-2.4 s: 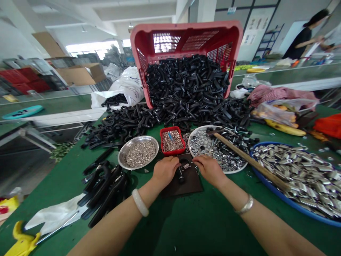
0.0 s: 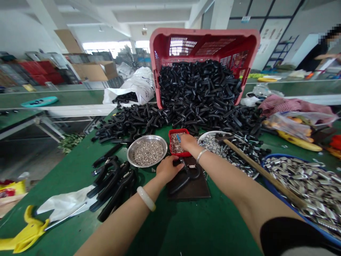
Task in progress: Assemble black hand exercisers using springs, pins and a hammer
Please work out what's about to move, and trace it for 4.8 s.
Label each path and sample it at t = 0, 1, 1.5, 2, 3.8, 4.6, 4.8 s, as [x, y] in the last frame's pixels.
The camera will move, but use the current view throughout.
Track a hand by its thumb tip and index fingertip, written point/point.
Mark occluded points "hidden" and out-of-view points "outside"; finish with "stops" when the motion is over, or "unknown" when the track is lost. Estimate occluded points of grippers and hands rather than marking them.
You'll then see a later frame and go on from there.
black hand exerciser: [185, 175] [179, 176] [176, 176] [175, 178] [178, 178] stops
small blue tool: [178, 139] [204, 156] [201, 155] [205, 155] [185, 136] stops
left hand: [183, 163]/[178, 158] [183, 163]/[179, 158] [182, 163]/[178, 158] [182, 163]/[178, 158] [153, 150]/[154, 151] [165, 151]/[165, 152] [183, 161]/[183, 161]
right hand: [181, 141]/[181, 140] [194, 159]/[197, 157] [192, 159]/[195, 157] [193, 158]/[198, 157] [156, 149]/[158, 149] [175, 148]/[174, 150] [195, 158]/[194, 160]

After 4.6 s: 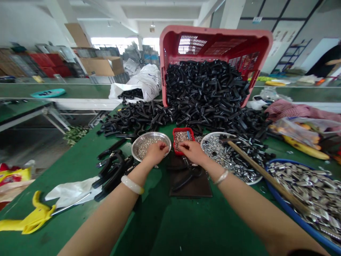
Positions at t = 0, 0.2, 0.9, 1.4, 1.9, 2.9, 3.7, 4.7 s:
black hand exerciser: [186, 174] [186, 174] [183, 173] [181, 174] [179, 175] [179, 176] [200, 173] [203, 173]
left hand: [169, 149]/[169, 150] [187, 160]/[186, 160] [189, 159]/[188, 160] [192, 156]/[192, 158] [190, 158]/[189, 161] [188, 163]/[190, 161] [190, 165]/[191, 165] [188, 167]/[188, 168]
right hand: [180, 147]/[179, 148] [200, 158]/[198, 159] [203, 164]/[200, 165] [197, 162]/[194, 157] [193, 161]/[192, 162] [197, 178]/[190, 169] [199, 180]/[193, 170] [199, 181]/[193, 170]

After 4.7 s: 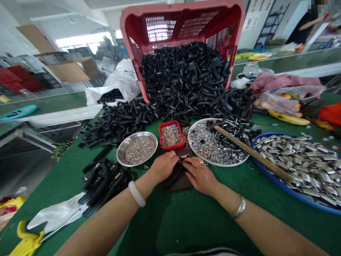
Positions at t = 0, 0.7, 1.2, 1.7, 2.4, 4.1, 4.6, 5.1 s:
black hand exerciser: [177, 169] [182, 165] [183, 165] [182, 167] [177, 166] [89, 172] [90, 174] [88, 184]
stack of black hand exercisers: [104, 185] [104, 185] [104, 185] [104, 185] [104, 185] [104, 185] [104, 185] [101, 196]
wooden-handled hammer: [248, 150] [247, 151] [223, 173] [220, 174] [208, 173] [228, 148] stops
left hand: [176, 161]/[177, 162] [181, 173]/[182, 163] [178, 177]/[181, 162] [178, 176]/[180, 162] [176, 176]/[172, 156] [90, 169]/[87, 170] [88, 168]/[92, 177] [86, 186]/[91, 180]
right hand: [187, 173]/[180, 164] [243, 157]/[242, 152] [248, 199]/[236, 175] [250, 198]/[234, 175] [241, 201]/[226, 177] unknown

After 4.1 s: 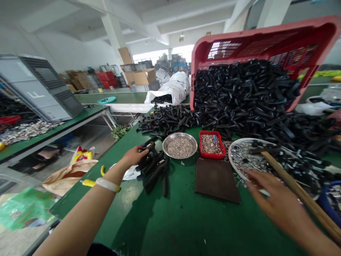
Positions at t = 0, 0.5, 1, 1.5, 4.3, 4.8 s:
black hand exerciser: [147, 151] [146, 152] [146, 159] [147, 159] outside outside
stack of black hand exercisers: [155, 169] [155, 169] [150, 171] [152, 171] outside outside
left hand: [149, 149]/[144, 149] [147, 148]/[145, 155] [145, 159]/[146, 157] [142, 169]/[145, 168] outside unknown

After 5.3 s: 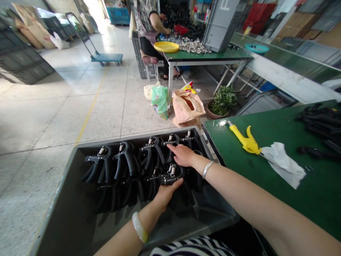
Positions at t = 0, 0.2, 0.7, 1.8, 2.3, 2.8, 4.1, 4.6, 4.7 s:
black hand exerciser: [172, 175] [173, 172] [175, 171] [179, 172] hidden hidden hidden hidden hidden
stack of black hand exercisers: [173, 178] [174, 176] [175, 180] [180, 179] hidden hidden hidden hidden hidden
left hand: [181, 178]/[177, 172] [182, 174]/[180, 172] [181, 173]/[185, 177] [174, 172]/[182, 176] [253, 211]/[242, 206] unknown
right hand: [175, 154]/[167, 144] [181, 153]/[176, 144] [185, 176]/[178, 166] [205, 188]/[200, 166] outside unknown

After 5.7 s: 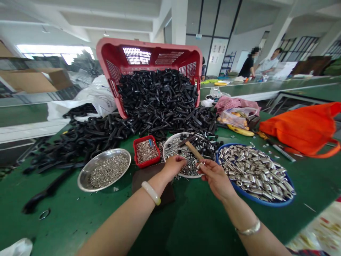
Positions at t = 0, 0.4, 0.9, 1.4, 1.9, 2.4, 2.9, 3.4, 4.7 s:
silver metal spring: [200, 167] [185, 162] [180, 168] [182, 168] [184, 151] [185, 156] [185, 157] [166, 156] [162, 176]
small metal spring fitting: [186, 161] [182, 163] [177, 166] [177, 168] hidden hidden hidden hidden hidden
black plastic exerciser handle: hidden hidden hidden hidden hidden [150, 130] [145, 123] [158, 181] [149, 200]
left hand: [187, 162]/[186, 161] [180, 161]/[179, 161] [174, 163]/[173, 164] [175, 166]/[175, 167] [184, 167]/[184, 168] [153, 134]/[149, 132] [149, 121]/[146, 119] [164, 169]/[164, 165] [156, 185]/[162, 186]
right hand: [201, 165]/[201, 161] [187, 160]/[188, 157] [182, 163]/[184, 163] [182, 166]/[185, 162] [185, 151]/[186, 146] [187, 153]/[189, 149] [190, 152]/[192, 149] [168, 156]/[167, 148] [164, 167]/[165, 168]

